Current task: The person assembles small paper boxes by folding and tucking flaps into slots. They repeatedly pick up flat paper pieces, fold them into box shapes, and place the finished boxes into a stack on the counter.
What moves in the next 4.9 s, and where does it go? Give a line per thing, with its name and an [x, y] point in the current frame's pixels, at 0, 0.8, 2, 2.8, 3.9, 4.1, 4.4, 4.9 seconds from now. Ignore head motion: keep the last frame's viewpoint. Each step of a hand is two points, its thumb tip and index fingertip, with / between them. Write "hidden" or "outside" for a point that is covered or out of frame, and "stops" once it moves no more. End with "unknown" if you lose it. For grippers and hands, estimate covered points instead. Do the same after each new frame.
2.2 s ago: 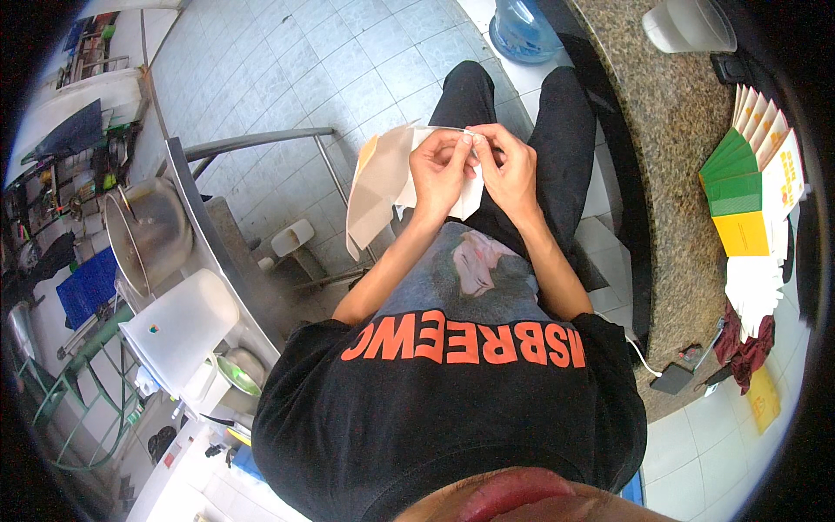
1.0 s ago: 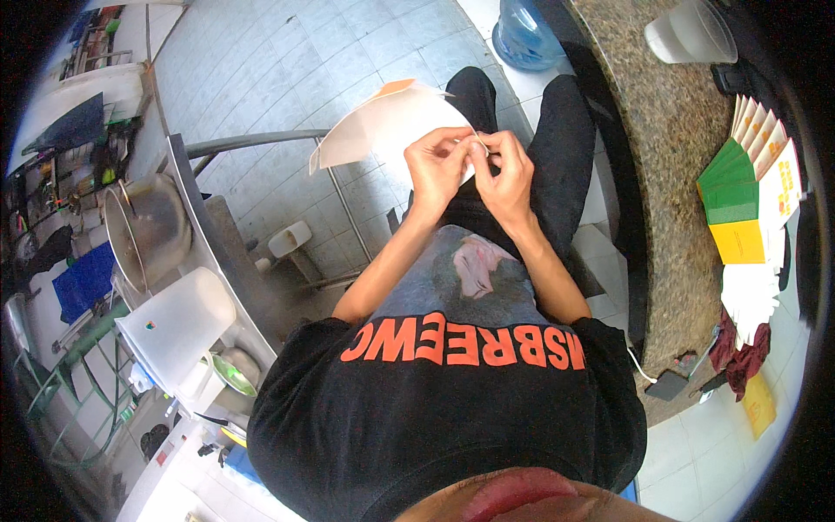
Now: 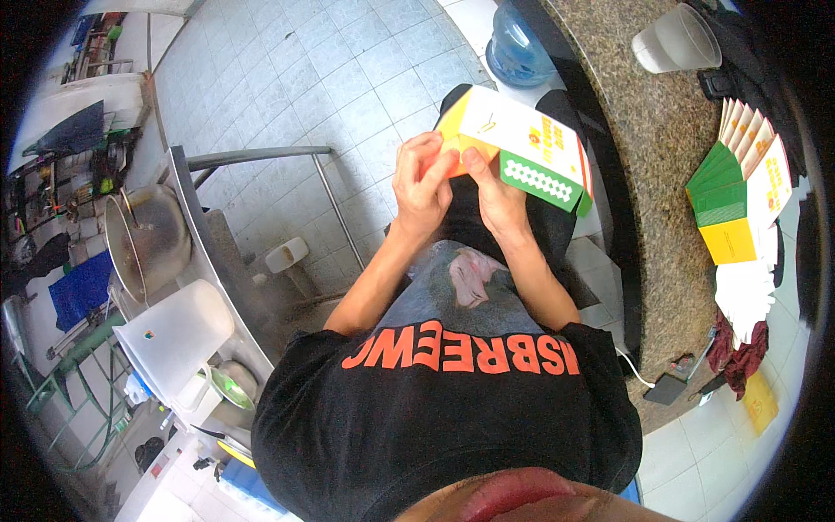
printed paper food box: [515, 146] [539, 165] [546, 178] [425, 60] [485, 126] [486, 131] [464, 122] [475, 123]
left hand: [442, 161]/[450, 148] [443, 143]/[443, 139] [477, 158]/[470, 153] [412, 93]/[415, 97] [496, 121]/[492, 112] [493, 132]/[486, 125] [497, 138]/[492, 136] [497, 144]/[495, 133]
right hand: [462, 150]/[466, 131] [488, 153]/[496, 138] [495, 142]/[497, 122] [470, 177]/[488, 158] [520, 130]/[521, 116] [515, 136]/[520, 122] [505, 138]/[511, 126] [515, 148]/[519, 133]

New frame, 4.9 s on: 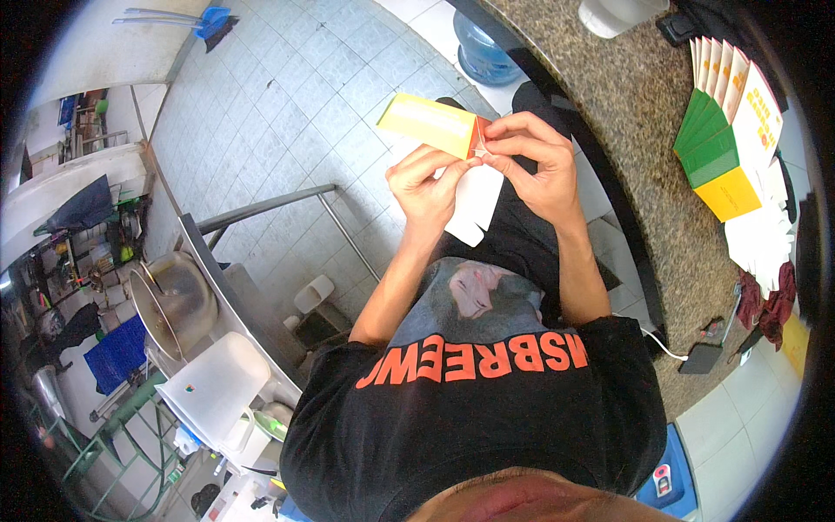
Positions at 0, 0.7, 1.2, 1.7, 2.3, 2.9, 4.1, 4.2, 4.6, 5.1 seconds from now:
printed paper food box: [444, 144] [441, 143] [445, 142] [434, 111] [453, 144] [459, 160] [433, 155] [435, 157] [454, 162] [489, 222]
left hand: [471, 157]/[466, 148] [470, 156]/[466, 143] [468, 152]/[469, 142] [466, 142]/[459, 122] [448, 141]/[450, 128] [466, 145]/[462, 126] [398, 147]/[383, 139] [408, 150]/[404, 138] [435, 169]/[436, 162] [442, 208]/[437, 202]
right hand: [487, 158]/[486, 143] [486, 163]/[489, 146] [486, 148]/[490, 144] [479, 169]/[464, 139] [469, 157]/[471, 132] [476, 165]/[474, 149] [487, 150]/[486, 123] [487, 149]/[494, 122] [486, 148]/[480, 144] [467, 201]/[480, 197]

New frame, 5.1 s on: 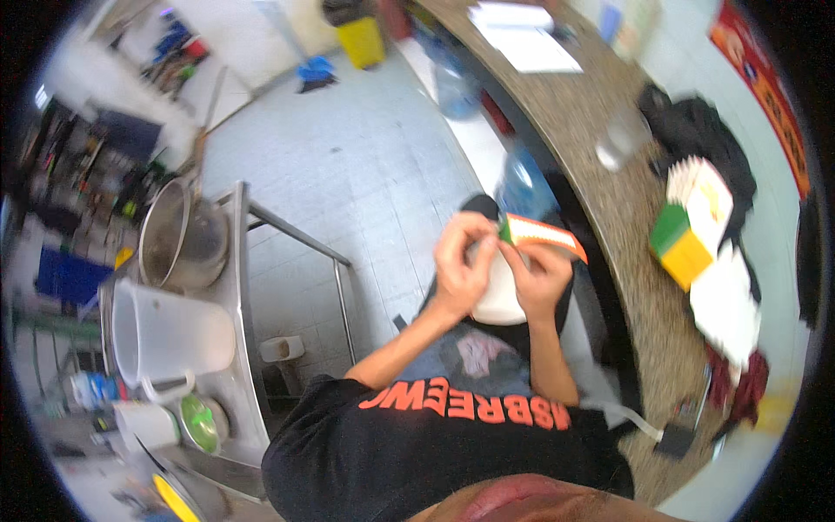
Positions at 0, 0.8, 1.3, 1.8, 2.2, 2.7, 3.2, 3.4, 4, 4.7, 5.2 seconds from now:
printed paper food box: [515, 261] [527, 249] [548, 215] [554, 168] [514, 166] [519, 179] [520, 171] [492, 149] [482, 171] [483, 184] [486, 182]
left hand: [490, 236]/[488, 230] [503, 234]/[507, 229] [513, 219]/[514, 209] [520, 163]/[517, 153] [470, 125]/[471, 122] [498, 164]/[495, 165] [518, 164]/[516, 160] [513, 167]/[509, 159] [500, 188]/[505, 182] [498, 197]/[497, 187] [504, 187]/[499, 176]
right hand: [501, 249]/[511, 247] [511, 246]/[517, 235] [522, 217]/[522, 204] [527, 165]/[525, 156] [500, 191]/[510, 167] [546, 166]/[550, 157] [538, 171]/[540, 160] [529, 179]/[532, 167] [519, 191]/[519, 177] [516, 199]/[516, 183] [519, 192]/[520, 178]

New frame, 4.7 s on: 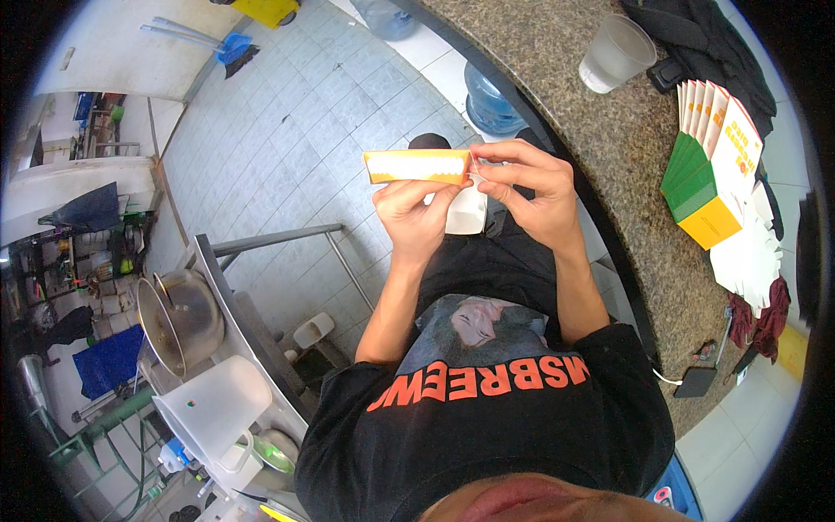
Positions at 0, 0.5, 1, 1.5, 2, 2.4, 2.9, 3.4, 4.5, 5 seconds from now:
printed paper food box: [433, 176] [436, 175] [441, 174] [446, 160] [462, 199] [480, 232] [487, 281] [476, 241] [671, 244] [717, 172]
left hand: [459, 179]/[453, 170] [462, 169]/[452, 155] [465, 169]/[458, 155] [455, 167]/[452, 155] [464, 174]/[476, 169] [417, 184]/[425, 170] [422, 236]/[434, 232] [439, 243]/[455, 236] [679, 169]/[679, 181] [692, 131]/[691, 123]
right hand: [481, 185]/[475, 167] [483, 177]/[480, 160] [480, 177]/[482, 162] [465, 175]/[468, 161] [464, 167]/[463, 144] [490, 165]/[482, 172] [477, 237]/[470, 228] [494, 230]/[481, 251] [705, 286]/[682, 215] [703, 166]/[728, 172]

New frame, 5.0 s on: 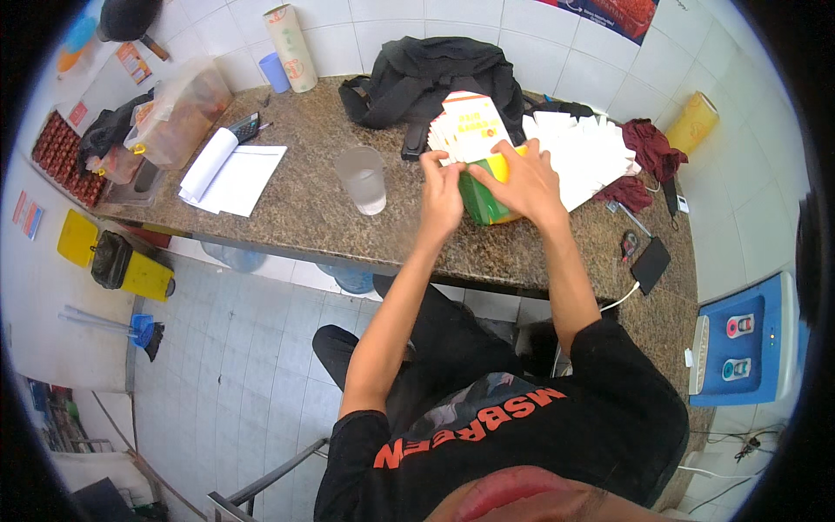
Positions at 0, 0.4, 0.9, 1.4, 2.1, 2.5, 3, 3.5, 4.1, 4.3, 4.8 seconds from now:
printed paper food box: [485, 163] [473, 163] [471, 167] [466, 174] [487, 164] stops
printed paper food box: [590, 157] [590, 157] [590, 157] [590, 157] [579, 159] [583, 154] [476, 174] [303, 360] [307, 342] [313, 360] [347, 414]
left hand: [449, 162]/[446, 157] [448, 198]/[442, 195] [309, 210]/[337, 183] [462, 471]/[466, 410] outside/[367, 480] [418, 374]/[414, 363] [393, 347]/[318, 328] [305, 343]/[306, 333] [351, 345]/[346, 340] [349, 352]/[345, 348] [383, 369]/[380, 368]
right hand: [474, 173]/[499, 148] [456, 172]/[481, 141] [451, 171]/[481, 150] [444, 161]/[471, 142] [530, 195]/[540, 167] [566, 163]/[570, 159] [610, 188]/[593, 177] [370, 377]/[352, 332] [371, 349]/[369, 346] [371, 347]/[369, 341] [379, 353]/[370, 348]

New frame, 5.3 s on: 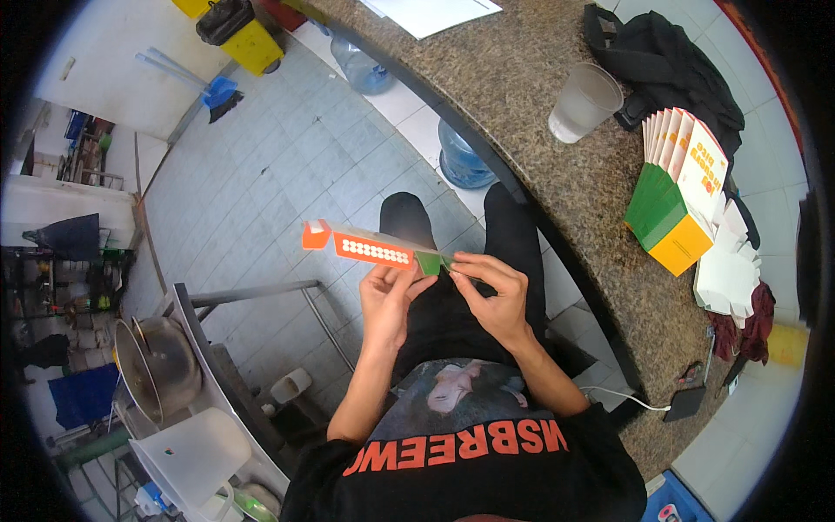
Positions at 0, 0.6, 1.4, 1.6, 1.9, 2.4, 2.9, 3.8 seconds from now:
printed paper food box: [389, 251] [380, 296] [396, 316] [395, 311] [396, 314] [393, 320] [388, 300] [413, 267]
left hand: [411, 263]/[416, 257] [438, 299]/[423, 273] [428, 320]/[414, 294] [430, 320]/[417, 293] [430, 320]/[417, 293] [454, 299]/[443, 275] [460, 290]/[452, 267] [441, 318]/[435, 307]
right hand: [457, 276]/[457, 264] [459, 279]/[453, 270] [457, 293]/[453, 282] [456, 288]/[457, 278] [460, 286]/[462, 280] [475, 282]/[471, 270] [461, 279]/[462, 261] [444, 298]/[445, 295]

